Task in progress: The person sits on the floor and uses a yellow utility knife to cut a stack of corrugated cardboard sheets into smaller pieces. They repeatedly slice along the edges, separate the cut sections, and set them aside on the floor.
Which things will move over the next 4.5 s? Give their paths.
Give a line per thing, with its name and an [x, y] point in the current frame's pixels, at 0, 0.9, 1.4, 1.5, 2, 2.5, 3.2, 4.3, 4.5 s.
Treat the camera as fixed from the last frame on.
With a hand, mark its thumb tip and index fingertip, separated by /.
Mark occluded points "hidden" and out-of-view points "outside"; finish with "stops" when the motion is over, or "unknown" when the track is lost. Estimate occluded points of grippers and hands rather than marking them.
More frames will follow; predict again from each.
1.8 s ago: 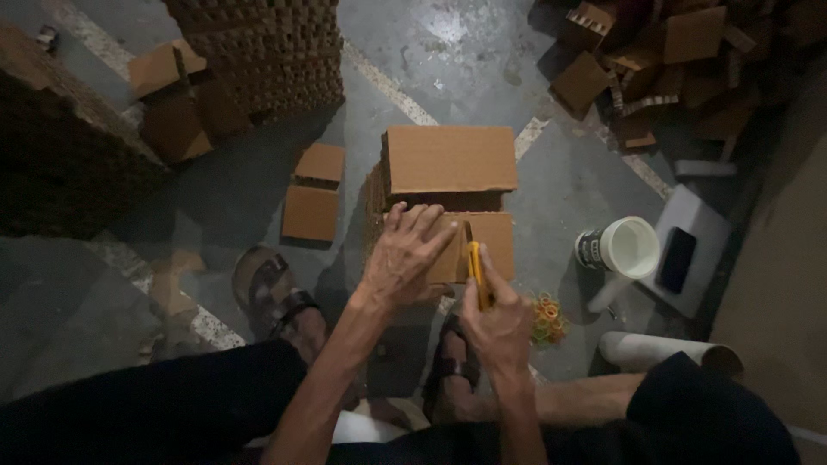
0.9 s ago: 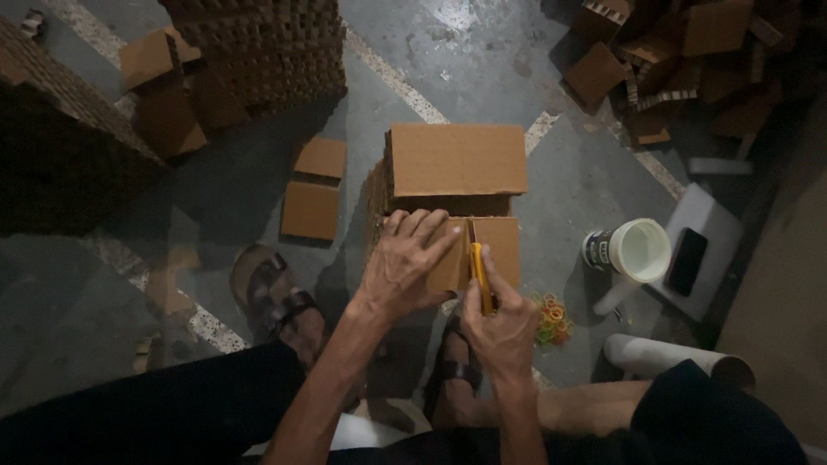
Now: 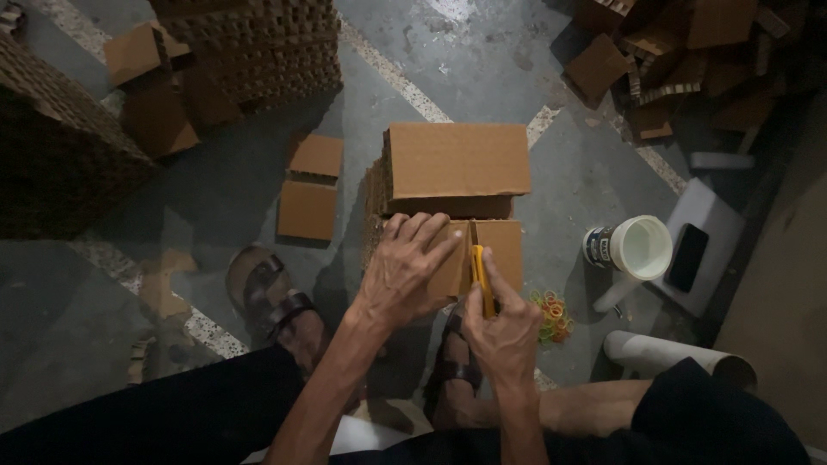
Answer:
yellow utility knife: [482, 276] [485, 275] [488, 318] [483, 333] [547, 369] [552, 365] [523, 393] [678, 404] [727, 437]
honeycomb cardboard piece: [456, 257] [456, 255] [457, 257] [455, 257] [456, 259] [472, 341] [467, 327] [437, 322] [405, 324]
narrow cardboard strip: hidden hidden hidden hidden hidden hidden hidden [710, 334] [806, 364]
left hand: [449, 298]/[456, 232] [451, 298]/[457, 232] [450, 302]/[461, 237] [449, 300]/[460, 235] [437, 281]/[462, 230] [484, 360]/[461, 310] [491, 360]/[478, 332] [424, 341]/[430, 282] [380, 349]/[383, 291]
right hand: [480, 290]/[490, 250] [486, 286]/[488, 249] [488, 338]/[493, 295] [481, 352]/[487, 306] [513, 365]/[532, 345] [524, 360]/[503, 346] [498, 384]/[521, 351] [702, 362]/[702, 356] [766, 401]/[754, 397]

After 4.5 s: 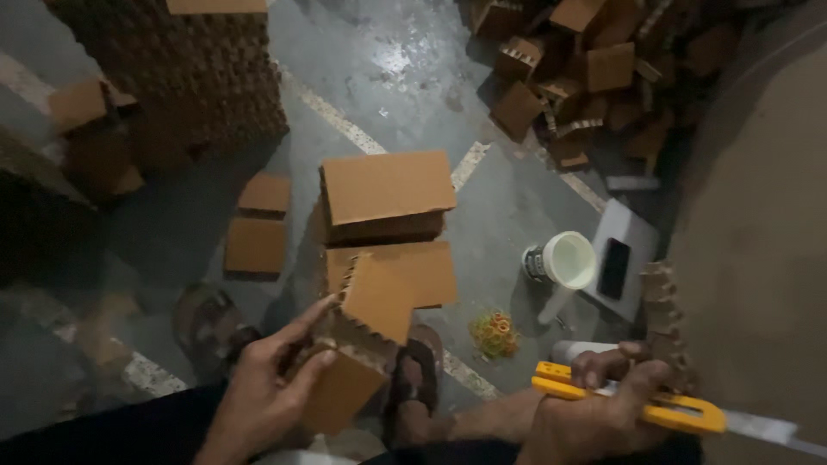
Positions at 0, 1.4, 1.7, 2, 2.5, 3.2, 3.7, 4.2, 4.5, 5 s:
yellow utility knife: [633, 400] [414, 275] [410, 273] [412, 273] [419, 329] [416, 289] [422, 290] [427, 289] stops
honeycomb cardboard piece: [359, 338] [273, 251] stops
narrow cardboard strip: [663, 316] [330, 64] [330, 64] [330, 64] [330, 64] [330, 64] [330, 64] hidden hidden hidden
left hand: [331, 357]/[333, 305] [385, 311]/[385, 253] [385, 312]/[384, 253] [382, 313]/[386, 255] [379, 309]/[388, 248] [398, 315]/[401, 256] [399, 304]/[408, 259] [396, 314]/[404, 258] stops
right hand: [658, 363]/[651, 363] [415, 288]/[420, 256] [414, 287]/[418, 260] [412, 282]/[415, 257] [411, 346]/[418, 309] [417, 299]/[423, 266] [423, 303]/[429, 270] stops

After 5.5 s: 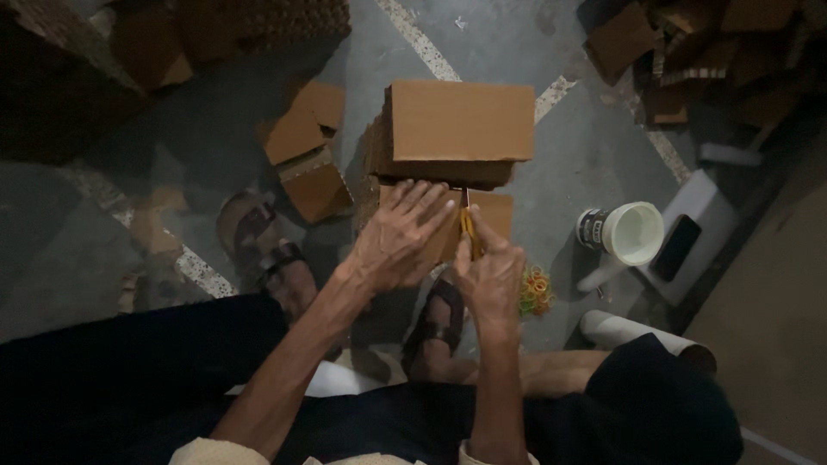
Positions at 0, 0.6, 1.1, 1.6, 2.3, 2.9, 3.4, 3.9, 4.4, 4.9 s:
yellow utility knife: [468, 227] [466, 264] [458, 306] [488, 267] [475, 229] [472, 252] [538, 360] [485, 352] [515, 349] [564, 359]
honeycomb cardboard piece: [447, 225] [446, 226] [446, 228] [450, 228] [451, 227] [452, 229] [484, 264] [438, 301] [448, 315] [386, 336]
narrow cardboard strip: hidden hidden hidden hidden hidden hidden hidden hidden [484, 335] [540, 358]
left hand: [430, 262]/[447, 202] [429, 261]/[446, 203] [427, 258]/[450, 205] [434, 267]/[452, 215] [432, 263]/[451, 212] [435, 266]/[452, 213] [468, 294]/[487, 239] [470, 309]/[445, 296] [476, 365]/[465, 334] [379, 347]/[379, 296]
right hand: [469, 241]/[476, 208] [466, 280]/[472, 243] [453, 307]/[467, 278] [482, 276]/[500, 246] [479, 243]/[485, 213] [476, 270]/[479, 240] [538, 327]/[553, 309] [486, 315]/[469, 315] [480, 326]/[495, 319] [538, 342]/[535, 353]

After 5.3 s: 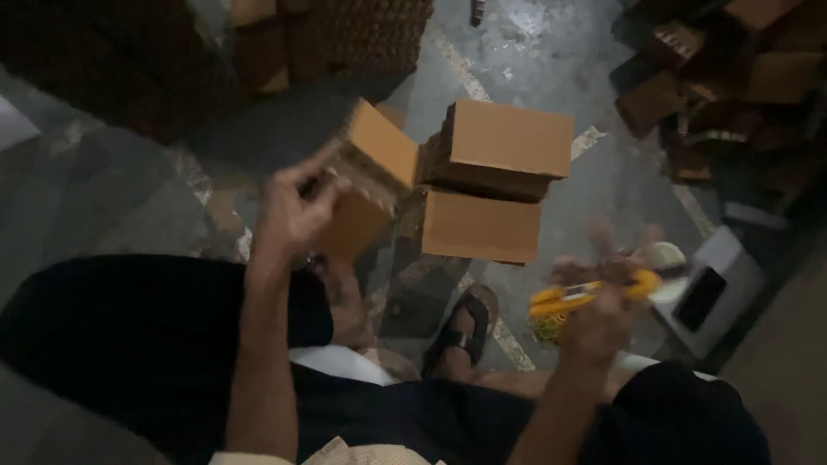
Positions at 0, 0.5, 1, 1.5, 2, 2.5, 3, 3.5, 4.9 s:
yellow utility knife: [592, 293] [512, 270] [577, 302] [554, 210] [512, 250] [482, 227] [483, 232] [485, 314] [493, 239]
honeycomb cardboard piece: [362, 181] [349, 161] stops
honeycomb cardboard piece: [481, 227] [472, 218] [500, 256] [475, 219] [474, 217] [475, 222] stops
narrow cardboard strip: [603, 248] [592, 145] stops
left hand: [347, 183]/[337, 143] [440, 257]/[454, 188] [453, 266]/[462, 236] [444, 227]/[408, 180] [444, 258]/[454, 188] [445, 252]/[459, 191] [446, 253]/[461, 193] [443, 261]/[459, 197] [457, 256]/[477, 201]
right hand: [635, 275]/[627, 242] [508, 263]/[523, 245] [537, 283]/[569, 250] [514, 206]/[544, 197] [504, 256]/[523, 237] [479, 235]/[490, 215] [482, 238]/[489, 216] [481, 317]/[491, 292] [491, 244]/[504, 220]

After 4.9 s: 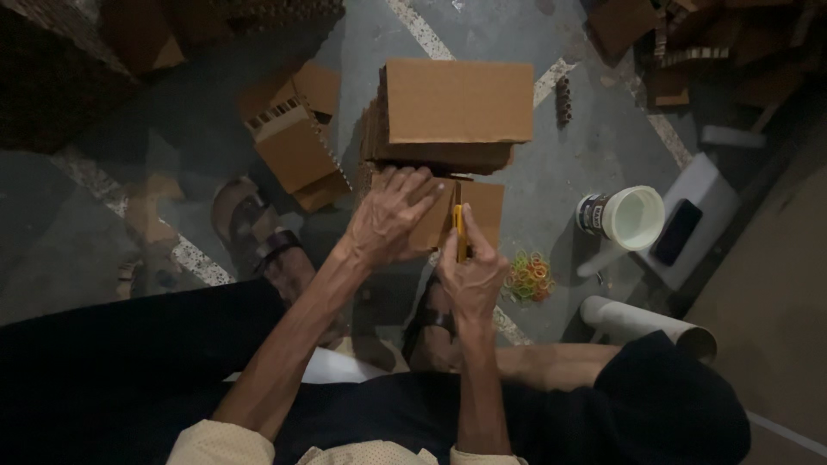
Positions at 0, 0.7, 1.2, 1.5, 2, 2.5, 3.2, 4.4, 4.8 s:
yellow utility knife: [460, 229] [462, 224] [461, 221] [460, 249] [444, 278] [522, 334] [512, 335] [535, 316] [463, 246]
honeycomb cardboard piece: [439, 214] [443, 209] [443, 211] [442, 213] [441, 216] [446, 310] [433, 334] [244, 142] [244, 142]
narrow cardboard strip: hidden hidden hidden hidden hidden hidden [455, 292] [520, 290] [554, 141]
left hand: [424, 247]/[438, 186] [428, 242]/[442, 184] [425, 245]/[440, 185] [424, 247]/[439, 187] [425, 247]/[437, 188] [447, 327]/[444, 235] [449, 305]/[426, 292] [267, 180]/[166, 129] [409, 245]/[423, 198]
right hand: [457, 234]/[471, 205] [459, 234]/[470, 200] [460, 232]/[467, 200] [459, 258]/[465, 228] [437, 283]/[450, 257] [508, 301]/[504, 302] [484, 311]/[483, 297] [544, 277]/[540, 275] [461, 267]/[481, 234]

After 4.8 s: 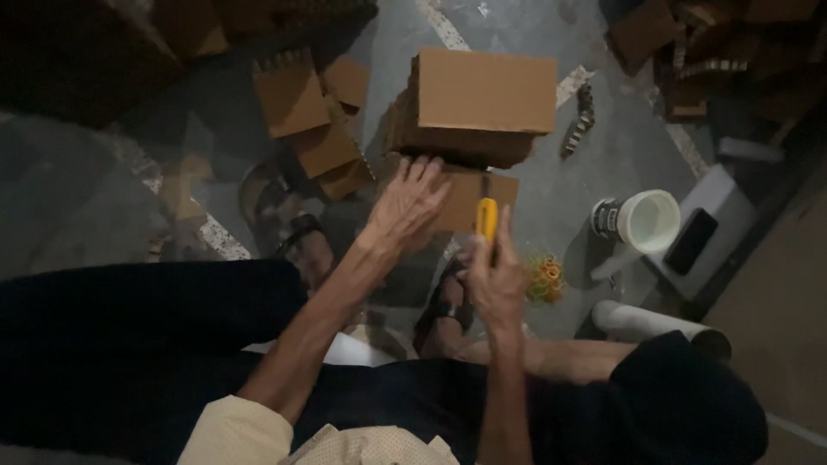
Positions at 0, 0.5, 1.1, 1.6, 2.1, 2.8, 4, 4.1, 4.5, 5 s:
yellow utility knife: [486, 225] [470, 206] [472, 200] [470, 202] [469, 198] [456, 274] [481, 215] [480, 214] [481, 206] [481, 200]
right hand: [483, 244]/[504, 215] [468, 221]/[481, 193] [469, 210]/[481, 184] [467, 211]/[481, 182] [466, 210]/[477, 180] [446, 284]/[463, 256] [475, 224]/[492, 192] [476, 223]/[491, 193] [477, 219]/[490, 189] [479, 214]/[492, 184]

